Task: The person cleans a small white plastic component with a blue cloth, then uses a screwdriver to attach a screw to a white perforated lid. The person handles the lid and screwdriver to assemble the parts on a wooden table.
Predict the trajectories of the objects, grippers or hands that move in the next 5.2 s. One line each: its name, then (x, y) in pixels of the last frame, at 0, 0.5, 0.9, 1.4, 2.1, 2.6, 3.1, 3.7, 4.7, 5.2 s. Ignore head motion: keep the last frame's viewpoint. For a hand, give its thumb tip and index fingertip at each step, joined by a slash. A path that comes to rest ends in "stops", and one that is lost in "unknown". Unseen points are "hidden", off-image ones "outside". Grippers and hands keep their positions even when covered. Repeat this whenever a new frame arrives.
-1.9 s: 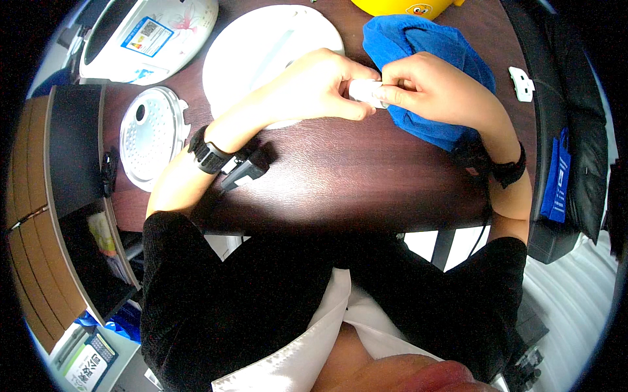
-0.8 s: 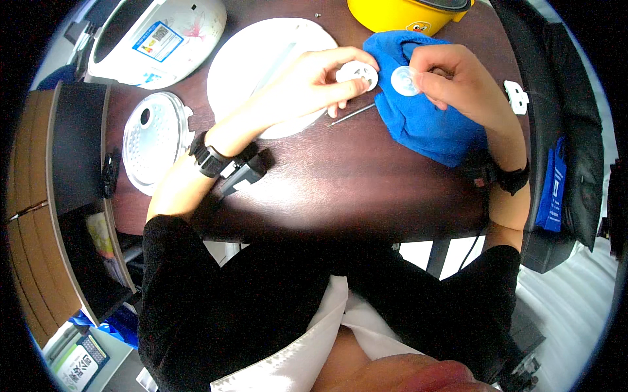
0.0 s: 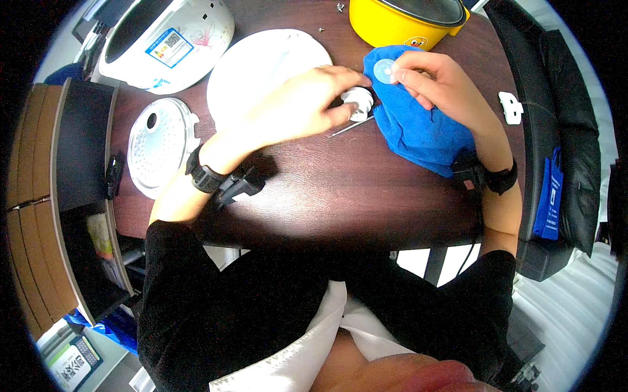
white plastic steam valve: (358, 102) (336, 115) stops
small translucent round gasket: (386, 71) (359, 82) (357, 77) (351, 46) (349, 67) (350, 56) (357, 63) hidden (366, 77) (362, 76)
blue cloth: (415, 118) (408, 118) (412, 112) (420, 124) (397, 122) (392, 117) (394, 126) stops
left hand: (355, 106)/(368, 81) (358, 82)/(358, 88) (352, 72)/(357, 80) (340, 42)/(352, 51) (346, 58)/(360, 68) (338, 57)/(348, 62) (346, 63)/(357, 71) (350, 65)/(360, 71) (362, 75)/(372, 72) (362, 86)/(370, 74)
right hand: (395, 75)/(391, 84) (384, 85)/(388, 46) (404, 75)/(400, 36) (376, 105)/(363, 83) (384, 102)/(366, 75) (392, 99)/(376, 65) (387, 95)/(371, 78) (396, 100)/(371, 75) (401, 99)/(383, 64) (399, 107)/(378, 72)

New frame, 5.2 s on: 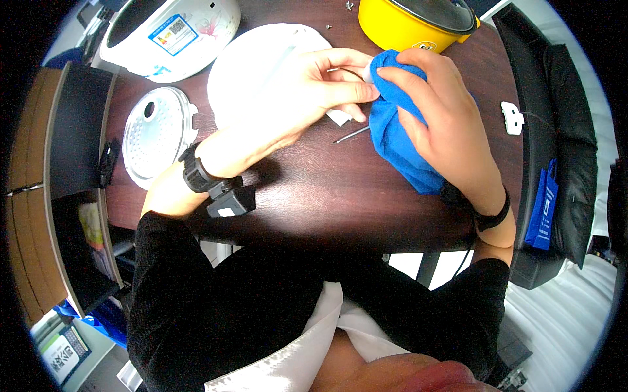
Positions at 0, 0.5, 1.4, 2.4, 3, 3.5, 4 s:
small translucent round gasket: (369, 74) (375, 81) (387, 94) (368, 73) (371, 69) (364, 80) (366, 67)
blue cloth: (397, 125) (396, 135) (407, 138) (403, 131) (399, 138) (391, 136) (389, 136)
left hand: (369, 84)/(377, 73) (372, 108)/(376, 105) (380, 101)/(377, 106) (369, 78)/(370, 83) (366, 65)/(372, 78) (361, 68)/(368, 81) (361, 68)/(371, 69)
right hand: (405, 108)/(388, 71) (405, 123)/(386, 100) (411, 104)/(400, 85) (406, 102)/(394, 76) (400, 109)/(388, 84) (399, 109)/(383, 81) (395, 112)/(377, 86)

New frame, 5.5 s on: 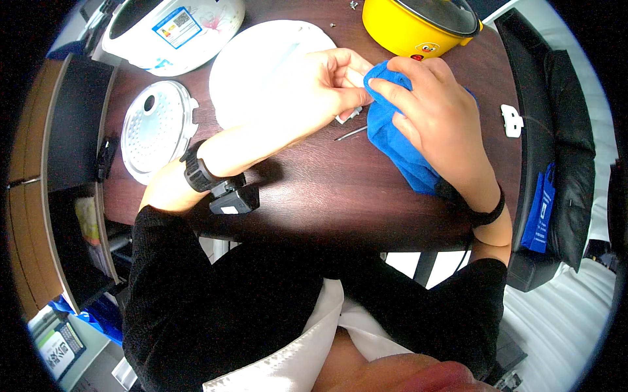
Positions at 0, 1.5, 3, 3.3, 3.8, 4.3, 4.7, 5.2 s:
white plastic steam valve: (348, 115) (348, 115) (353, 110) (377, 77) (389, 68) (390, 78) (392, 94) (395, 96)
small translucent round gasket: hidden (373, 75) (341, 82) (355, 73) hidden hidden hidden hidden
blue cloth: (394, 135) (408, 141) (456, 120) stops
left hand: (370, 96)/(376, 82) (371, 76)/(376, 33) (341, 86)/(334, 90) (351, 78)/(342, 85) (360, 76)/(368, 55) (359, 89)/(364, 64) (365, 100)/(360, 81) (367, 101)/(367, 79)
right hand: (399, 108)/(379, 83) (401, 116)/(387, 97) (359, 123)/(369, 97) (368, 97)/(396, 78) (368, 87)/(401, 68) (370, 93)/(402, 72) (370, 107)/(401, 87) (372, 110)/(404, 87)

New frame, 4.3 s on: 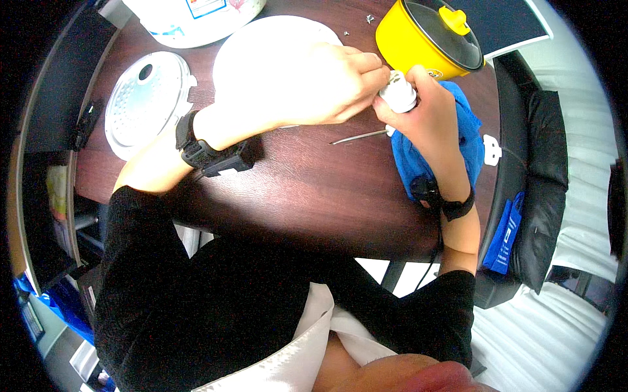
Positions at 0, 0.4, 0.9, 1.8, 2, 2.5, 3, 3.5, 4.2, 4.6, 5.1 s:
white plastic steam valve: (397, 92) (398, 107) (402, 110) (422, 110) (424, 110) (418, 99) (405, 91) (334, 78) (326, 77) stops
white rice cooker lid: (277, 64) (277, 64) (277, 64) (277, 64) (277, 64) (277, 64) (289, 78) (285, 78) stops
left hand: (365, 97)/(375, 75) (369, 108)/(369, 89) (374, 109)/(377, 89) (393, 113)/(399, 99) (397, 120)/(404, 101) (392, 103)/(393, 88) (314, 53)/(296, 25) (295, 58)/(282, 42) (290, 55)/(283, 49) stops
right hand: (372, 102)/(405, 88) (370, 115)/(403, 102) (374, 118)/(407, 103) (391, 117)/(426, 98) (390, 117)/(428, 101) (391, 114)/(428, 95) (392, 106)/(417, 83) (348, 86)/(328, 65) (322, 90)/(322, 65) (318, 87)/(332, 64) (323, 87)/(332, 67)

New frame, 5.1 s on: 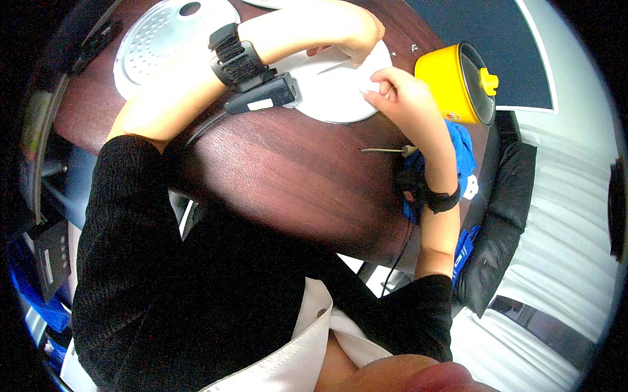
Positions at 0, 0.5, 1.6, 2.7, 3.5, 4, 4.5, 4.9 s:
white plastic steam valve: (370, 87) (367, 88) (374, 80) outside outside (414, 19) (396, 77) (396, 72)
white rice cooker lid: (332, 73) (338, 74) (349, 67) (376, 24) (378, 28) (380, 35) (354, 64) (352, 60)
screwdriver: (405, 151) (405, 151) (425, 144) (416, 141) stops
left hand: (347, 52)/(340, 48) (365, 83)/(341, 56) (366, 59)/(338, 46) outside/(347, 4) outside outside (365, 52)/(337, 36) (361, 47)/(340, 28)
right hand: (365, 93)/(378, 80) (399, 131)/(409, 127) (421, 153)/(432, 154) (412, 149)/(420, 151) stops

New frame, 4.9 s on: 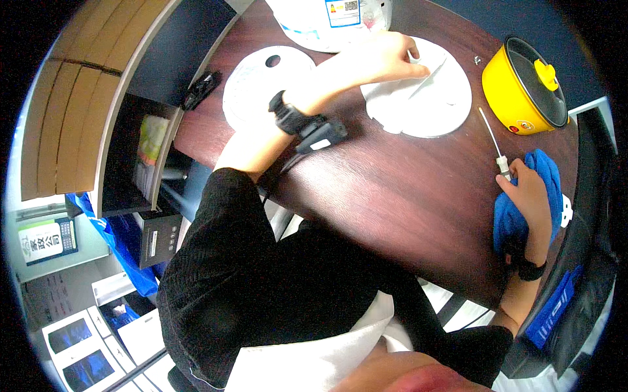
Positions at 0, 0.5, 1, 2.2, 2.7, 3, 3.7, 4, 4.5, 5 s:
round perforated inner lid: (263, 86) (272, 89) (296, 100) (333, 121) stops
left hand: (424, 73)/(405, 59) (260, 86)/(241, 69) (259, 81)/(248, 72) (197, 91)/(193, 90) (170, 105)/(165, 109) (134, 129)/(128, 128) (122, 142)/(117, 141) (121, 131)/(116, 127) (130, 137)/(125, 132) (136, 145)/(135, 146)

